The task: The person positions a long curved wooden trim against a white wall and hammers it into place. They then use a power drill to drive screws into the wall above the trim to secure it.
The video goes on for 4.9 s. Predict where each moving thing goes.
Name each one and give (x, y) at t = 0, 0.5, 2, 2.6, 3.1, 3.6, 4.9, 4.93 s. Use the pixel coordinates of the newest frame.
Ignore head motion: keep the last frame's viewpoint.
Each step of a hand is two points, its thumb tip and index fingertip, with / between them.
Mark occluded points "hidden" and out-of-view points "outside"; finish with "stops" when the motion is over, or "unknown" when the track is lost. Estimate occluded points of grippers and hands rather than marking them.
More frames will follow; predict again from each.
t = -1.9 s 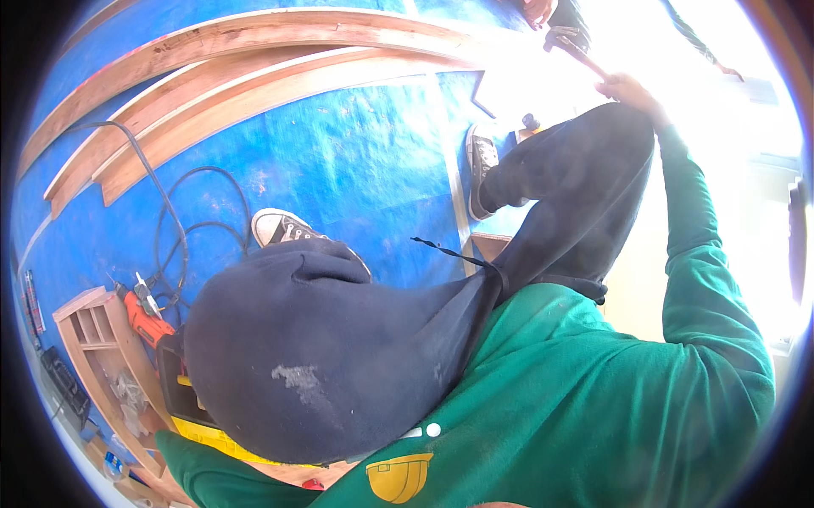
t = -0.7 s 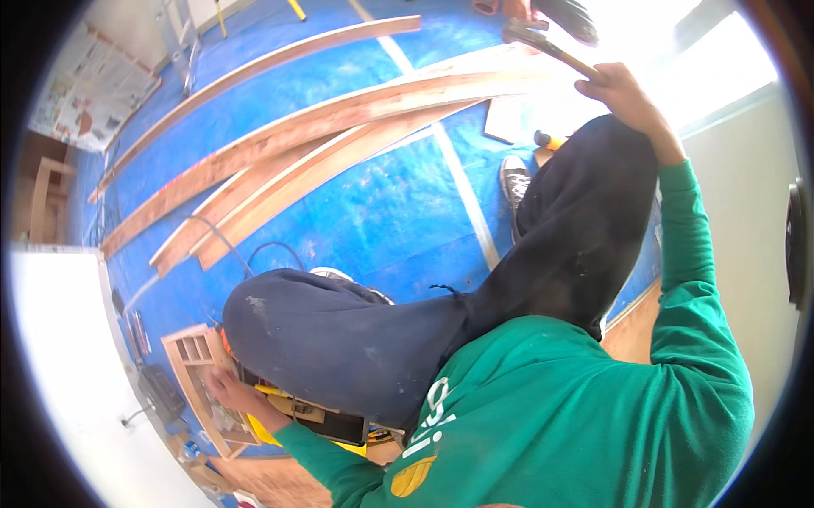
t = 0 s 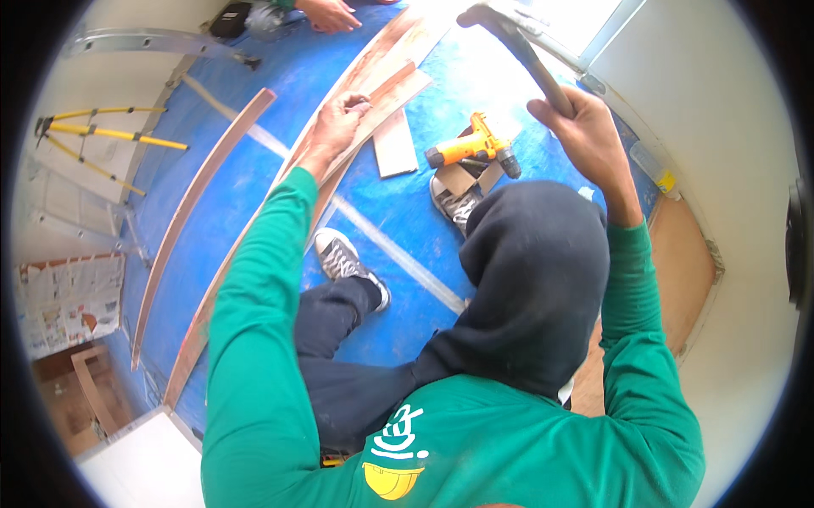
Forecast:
claw hammer with wooden handle: (528, 58) (481, 86) (439, 83) (482, 93) (443, 76) (389, 61) (478, 83) (486, 94)
long wooden trim with red marks: (282, 184) (282, 184) (282, 184) (283, 133) (280, 157) (278, 164) (264, 185) (244, 226)
left hand: (366, 105)/(368, 102) (404, 92)/(402, 89) (409, 97)/(407, 93) (350, 105)/(330, 67) (356, 110)/(333, 75) (357, 99)/(338, 75) (316, 186)/(321, 153) (312, 203)/(315, 172)
right hand: (531, 103)/(537, 107) (481, 108)/(486, 115) (447, 98)/(460, 98) (483, 110)/(493, 118) (455, 94)/(465, 93) (406, 74)/(397, 60) (482, 112)/(480, 97) (482, 122)/(478, 108)

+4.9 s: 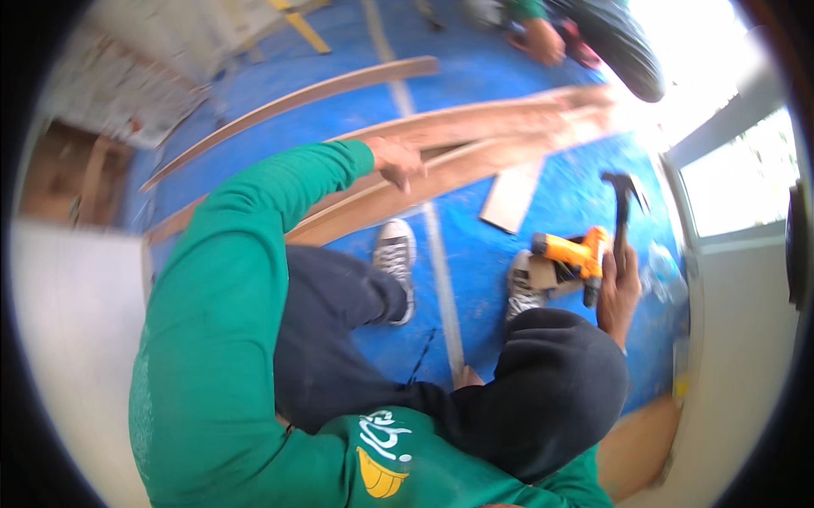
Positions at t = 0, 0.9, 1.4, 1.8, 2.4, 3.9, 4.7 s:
claw hammer with wooden handle: (622, 229) (457, 275) (481, 262) (386, 236) (613, 182) (219, 178) (195, 155)
left hand: (409, 192)/(430, 166) (319, 298)/(322, 250) (357, 335)/(363, 309) (361, 327)/(357, 317) (339, 479)/(346, 478) (162, 448)/(177, 453) (234, 482)/(246, 476)
right hand: (602, 249)/(607, 234) (473, 294)/(475, 280) (485, 278)/(489, 266) (392, 241)/(404, 236) (634, 215)/(656, 207) (231, 179)/(231, 171) (198, 161)/(206, 155)

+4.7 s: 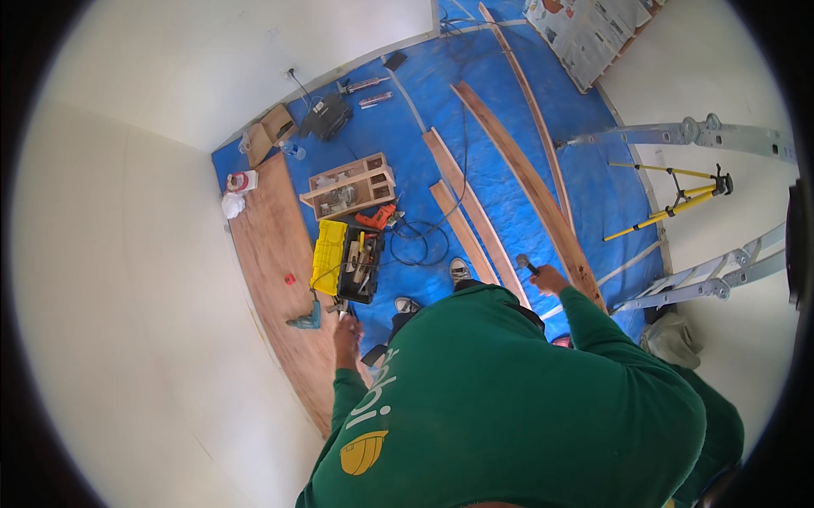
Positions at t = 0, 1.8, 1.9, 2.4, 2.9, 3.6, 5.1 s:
claw hammer with wooden handle: (534, 271) (447, 252) (435, 255) hidden hidden (331, 362) hidden
long wooden trim with red marks: (534, 188) (534, 188) (534, 188) (534, 188) (534, 188) outside (204, 425)
left hand: (347, 315)/(350, 314) outside outside outside (496, 382)/(504, 383) outside (264, 457)/(256, 474)
right hand: (530, 281)/(532, 285) (450, 266)/(455, 257) (431, 272)/(436, 265) (431, 244)/(437, 236) (391, 269)/(394, 264) (325, 384)/(328, 381) unknown

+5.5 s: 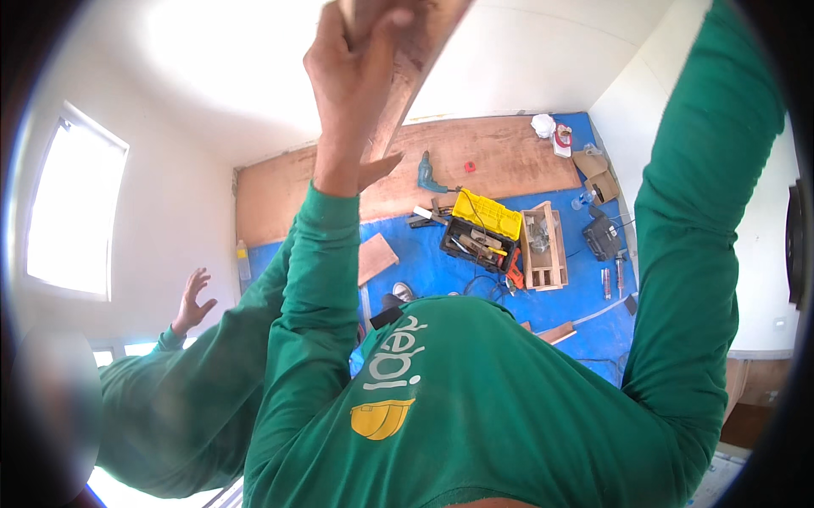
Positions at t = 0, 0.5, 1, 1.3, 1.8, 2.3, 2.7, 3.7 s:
claw hammer with wooden handle: hidden hidden (559, 84) (561, 278) (526, 370) (552, 273) (593, 162) (575, 57)
long wooden trim with red marks: (407, 44) (280, 2) (282, 61) (316, 72) (366, 93) (396, 61) (423, 62) (524, 47)
left hand: (395, 24)/(375, 16) outside (329, 43)/(317, 40) (341, 61)/(345, 54) (356, 83)/(359, 77) (374, 55)/(375, 50) (380, 44)/(380, 41) (439, 33)/(432, 36)

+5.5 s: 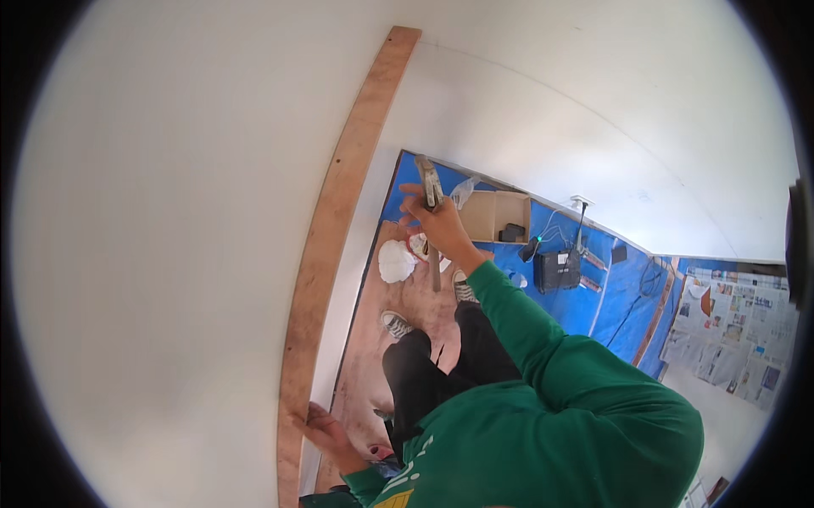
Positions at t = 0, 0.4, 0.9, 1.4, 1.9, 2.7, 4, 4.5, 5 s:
claw hammer with wooden handle: (434, 216) (391, 149) (358, 130) (346, 108) (355, 104) (360, 105) (365, 115) (370, 106) (422, 162)
long wooden trim with red marks: (305, 330) (287, 293) (283, 264) (266, 287) (286, 306) (293, 325) (250, 306) (252, 309) (234, 278)
left hand: (288, 419)/(291, 402) (284, 423)/(277, 412) (279, 427)/(265, 430) unknown
right hand: (406, 203)/(400, 192) (398, 152)/(383, 127) (360, 130)/(358, 108) (349, 115)/(354, 94) (349, 112)/(355, 91) (354, 112)/(358, 92) (378, 115)/(371, 97) (382, 117)/(377, 96) (423, 144)/(418, 147)

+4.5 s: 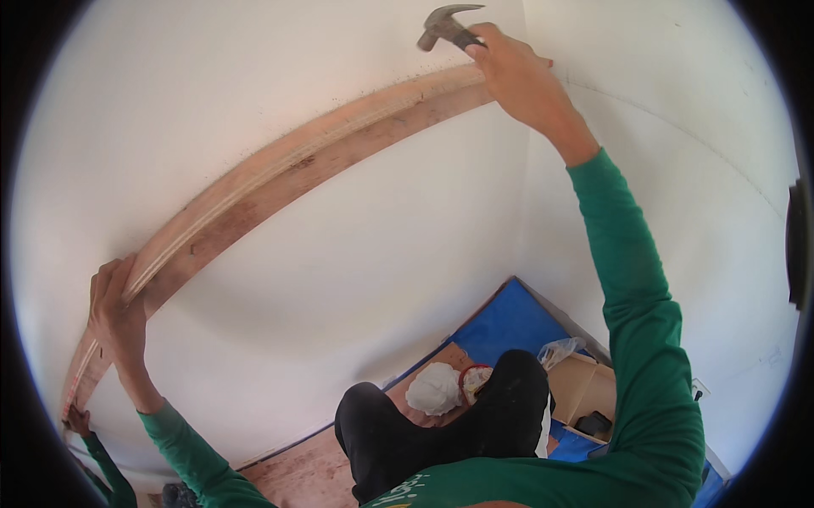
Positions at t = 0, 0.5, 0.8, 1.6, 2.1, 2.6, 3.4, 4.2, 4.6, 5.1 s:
claw hammer with wooden handle: (468, 41) (527, 235) (484, 184) (527, 139) (446, 184) (442, 178) (535, 142) (542, 129) (535, 132) (562, 154)
long wooden trim with red marks: (223, 210) (244, 182) (239, 188) (196, 232) (124, 305) (189, 240) (303, 143) (300, 140) (299, 143) (307, 144)
left hand: (131, 286)/(127, 259) (125, 283)/(124, 254) (123, 278)/(126, 251) (133, 288)/(126, 259) (145, 283)/(138, 252) (198, 277)/(181, 209) (201, 198)/(215, 163) (184, 203)/(205, 165) (187, 206)/(209, 167) (197, 206)/(215, 166)
right hand: (476, 50)/(480, 44) (536, 206)/(529, 214) (506, 157)/(497, 159) (516, 140)/(524, 126) (432, 186)/(438, 177) (423, 202)/(435, 182) (524, 139)/(518, 148) (541, 123)/(537, 135) (533, 127)/(529, 138) (545, 150)/(542, 158)

